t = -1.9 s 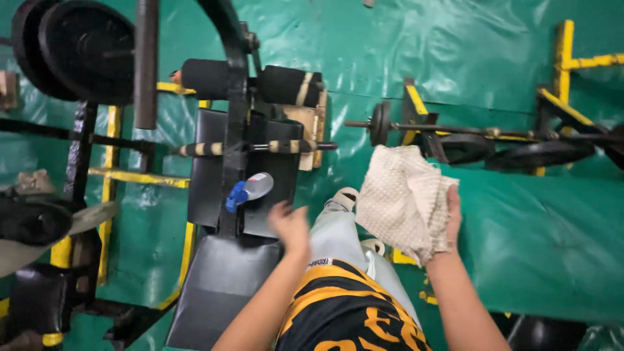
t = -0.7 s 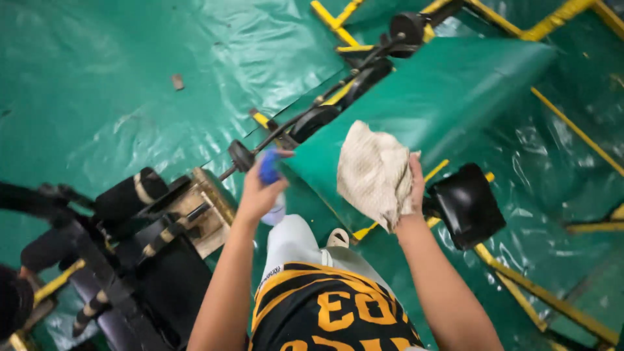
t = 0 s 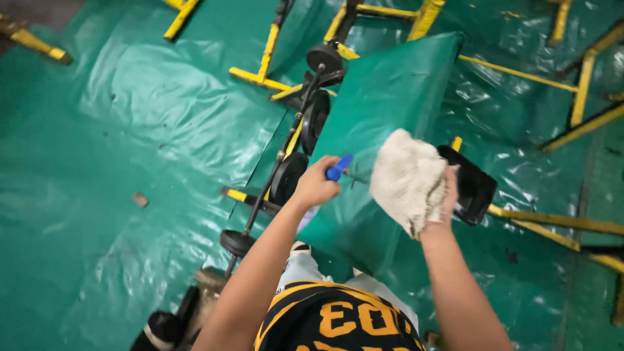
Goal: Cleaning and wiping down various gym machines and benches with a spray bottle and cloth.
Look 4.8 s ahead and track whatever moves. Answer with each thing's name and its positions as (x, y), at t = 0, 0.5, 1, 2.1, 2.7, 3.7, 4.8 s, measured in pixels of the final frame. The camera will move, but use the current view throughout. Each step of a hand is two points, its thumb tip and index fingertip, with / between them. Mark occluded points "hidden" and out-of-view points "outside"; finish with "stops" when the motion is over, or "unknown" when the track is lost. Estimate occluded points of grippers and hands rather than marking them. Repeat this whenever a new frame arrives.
clear spray bottle with blue trigger: (317, 198) (305, 203) (284, 217) (281, 216) (254, 302) outside outside
cream waffle-weave cloth: (409, 181) (444, 213) (353, 211) (340, 184) (292, 204) (269, 332) outside
left hand: (336, 188)/(343, 170) (328, 210)/(341, 199) (304, 205)/(315, 189) (281, 199)/(270, 180) (262, 301)/(244, 290) outside outside
right hand: (450, 166)/(426, 153) (491, 219)/(477, 197) (326, 234)/(326, 201) (341, 195)/(328, 181) (282, 223)/(282, 220) (271, 331)/(256, 330) outside

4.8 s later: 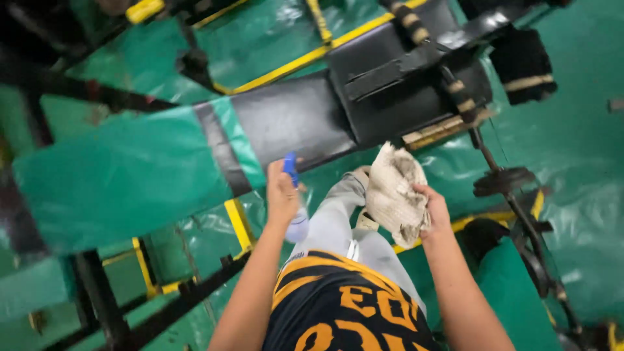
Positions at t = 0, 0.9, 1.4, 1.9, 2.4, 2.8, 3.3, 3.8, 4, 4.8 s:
clear spray bottle with blue trigger: (295, 205) (233, 201) (149, 225) (185, 175) (356, 89) (399, 78) (345, 104) (417, 93) (422, 118) (447, 186)
cream waffle-weave cloth: (396, 195) (353, 208) (314, 186) (323, 165) (442, 134) (486, 137) (488, 144) (478, 139) (485, 145) (482, 186)
left hand: (287, 174)/(293, 161) (212, 147)/(224, 152) (103, 169)/(139, 177) (153, 120)/(174, 123) (371, 39)/(374, 33) (434, 12)/(426, 25) (355, 43)/(348, 57) (449, 61)/(443, 56) (466, 140)/(478, 111) (491, 174)/(499, 165)
right hand: (416, 184)/(402, 175) (364, 195)/(353, 195) (328, 173)/(319, 170) (337, 150)/(326, 151) (460, 120)/(441, 120) (506, 124)/(486, 122) (505, 130)/(485, 131) (507, 130)/(488, 129) (513, 138)/(501, 135) (477, 196)/(489, 191)

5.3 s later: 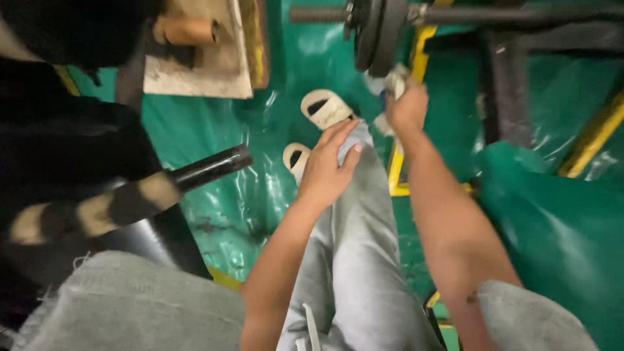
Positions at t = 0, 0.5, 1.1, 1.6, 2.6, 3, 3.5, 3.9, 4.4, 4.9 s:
cream waffle-weave cloth: (395, 98) (405, 99) outside outside outside outside outside outside outside outside
left hand: (358, 150)/(357, 123) (327, 189)/(323, 162) outside outside outside outside outside outside outside outside
right hand: (388, 96)/(402, 78) (403, 101)/(417, 81) outside/(137, 305) outside outside outside outside outside outside outside

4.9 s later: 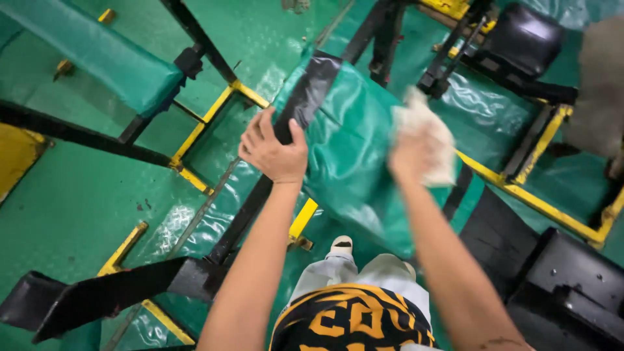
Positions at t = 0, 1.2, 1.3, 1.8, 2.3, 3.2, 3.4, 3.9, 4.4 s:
cream waffle-weave cloth: (425, 139) (447, 220) (423, 215) (379, 192) (427, 219) (419, 227) (427, 231) (413, 214) (364, 166)
left hand: (293, 119)/(270, 108) (348, 148)/(350, 140) (347, 147)/(350, 139) (346, 151)/(348, 143) (346, 148)/(347, 141) (347, 148)/(348, 143) (348, 148)/(346, 145) (344, 149)/(346, 145) (345, 155)/(342, 118)
right hand: (403, 139)/(434, 132) (413, 221)/(435, 205) (382, 212)/(403, 194) (353, 212)/(368, 180) (410, 227)/(424, 203) (393, 240)/(417, 212) (401, 216)/(420, 211) (394, 223)/(417, 201) (346, 181)/(368, 158)

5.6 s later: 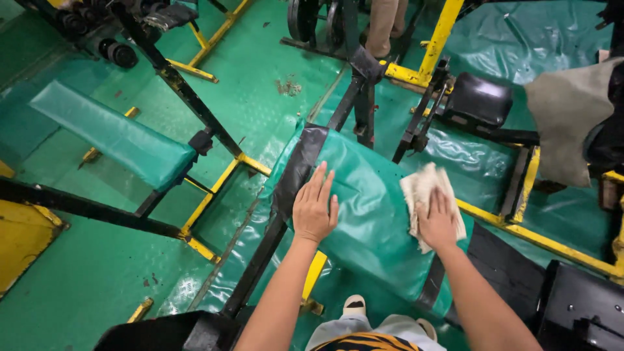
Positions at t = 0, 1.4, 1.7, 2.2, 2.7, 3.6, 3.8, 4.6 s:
cream waffle-weave cloth: (432, 205) (437, 221) (495, 303) (441, 264) (474, 221) (481, 236) (505, 252) (447, 213)
left hand: (333, 194)/(329, 169) (333, 192)/(332, 172) (357, 200)/(354, 183) (432, 234)/(435, 207) (429, 224)/(435, 201) stops
right hand: (410, 205)/(424, 186) (426, 244)/(424, 228) (503, 297)/(495, 305) (424, 267)/(444, 247) (454, 217)/(469, 206) (474, 240)/(482, 227) (485, 236)/(490, 237) (433, 228)/(444, 211)

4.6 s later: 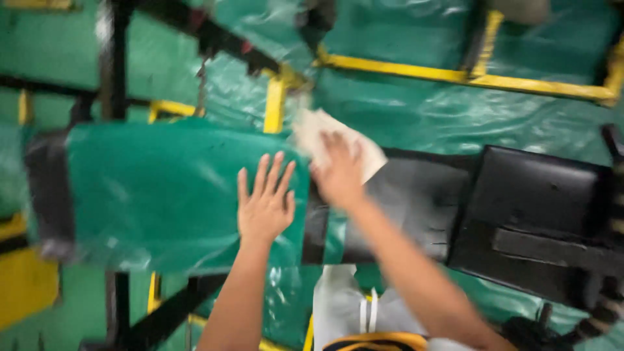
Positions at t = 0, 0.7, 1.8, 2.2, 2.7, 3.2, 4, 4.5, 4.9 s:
cream waffle-weave cloth: (336, 144) (448, 210) (406, 267) (411, 224) (553, 255) (578, 248) (571, 182) (541, 287) (590, 266)
left hand: (288, 194)/(289, 163) (291, 192)/(291, 161) (292, 197)/(292, 166) (388, 225)/(395, 200) (412, 224)/(422, 201) stops
right hand: (322, 169)/(332, 143) (424, 214)/(457, 209) (409, 262)/(408, 267) (397, 257)/(409, 230) (498, 256)/(530, 249) (529, 244)/(562, 242) (520, 202)/(549, 179) (542, 322)/(544, 307) (539, 266)/(567, 242)

